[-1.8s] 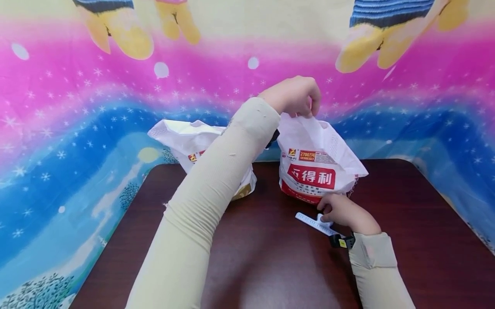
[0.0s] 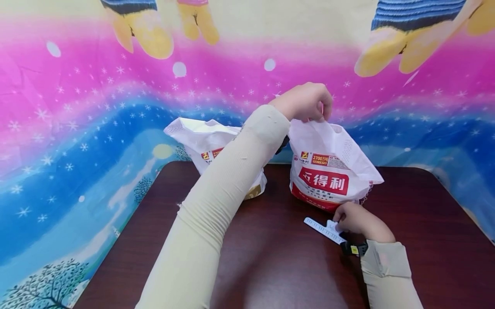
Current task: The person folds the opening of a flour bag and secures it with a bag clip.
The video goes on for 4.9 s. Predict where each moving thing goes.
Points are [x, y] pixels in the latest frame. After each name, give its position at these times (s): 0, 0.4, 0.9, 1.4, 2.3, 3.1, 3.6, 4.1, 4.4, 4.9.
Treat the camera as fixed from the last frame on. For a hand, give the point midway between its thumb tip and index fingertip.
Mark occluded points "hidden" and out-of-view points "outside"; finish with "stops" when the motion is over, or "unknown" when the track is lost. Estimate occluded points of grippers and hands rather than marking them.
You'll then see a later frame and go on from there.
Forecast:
light blue bag clip: [327, 229] [326, 230] [326, 230] [325, 229] [331, 229] [334, 227] [334, 223] [335, 214] [337, 213] [338, 206]
right hand: [338, 228] [337, 229] [336, 229] [333, 225] [333, 224] [335, 224] [334, 220] [336, 212] [339, 211] [343, 205]

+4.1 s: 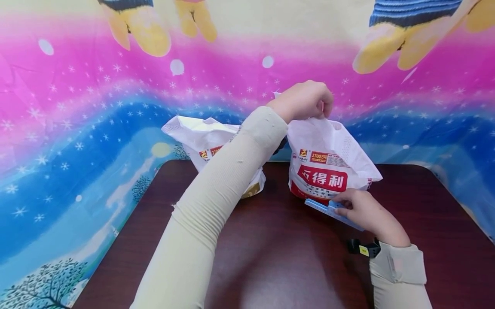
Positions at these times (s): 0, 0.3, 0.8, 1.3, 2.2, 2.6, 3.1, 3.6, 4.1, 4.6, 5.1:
light blue bag clip: [333, 212] [336, 211] [336, 204] [338, 195] [341, 186] [342, 184] [344, 182] [349, 175] [349, 174] [353, 172] [363, 171]
right hand: [335, 209] [337, 208] [341, 203] [347, 194] [352, 183] [354, 179] [356, 178] [362, 174] [364, 174] [370, 173] [382, 171]

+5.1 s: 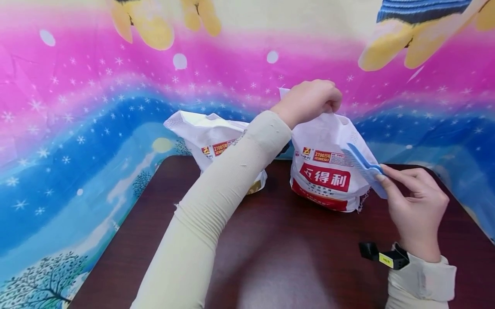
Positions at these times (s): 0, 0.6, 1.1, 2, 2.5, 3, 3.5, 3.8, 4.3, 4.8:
light blue bag clip: [368, 169] [387, 169] [385, 171] [372, 167] [364, 164] [361, 160] [360, 158] [358, 155] [355, 150] [357, 149]
right hand: [387, 170] [408, 169] [403, 168] [390, 167] [381, 162] [376, 159] [375, 157] [375, 154] [372, 149] [370, 151]

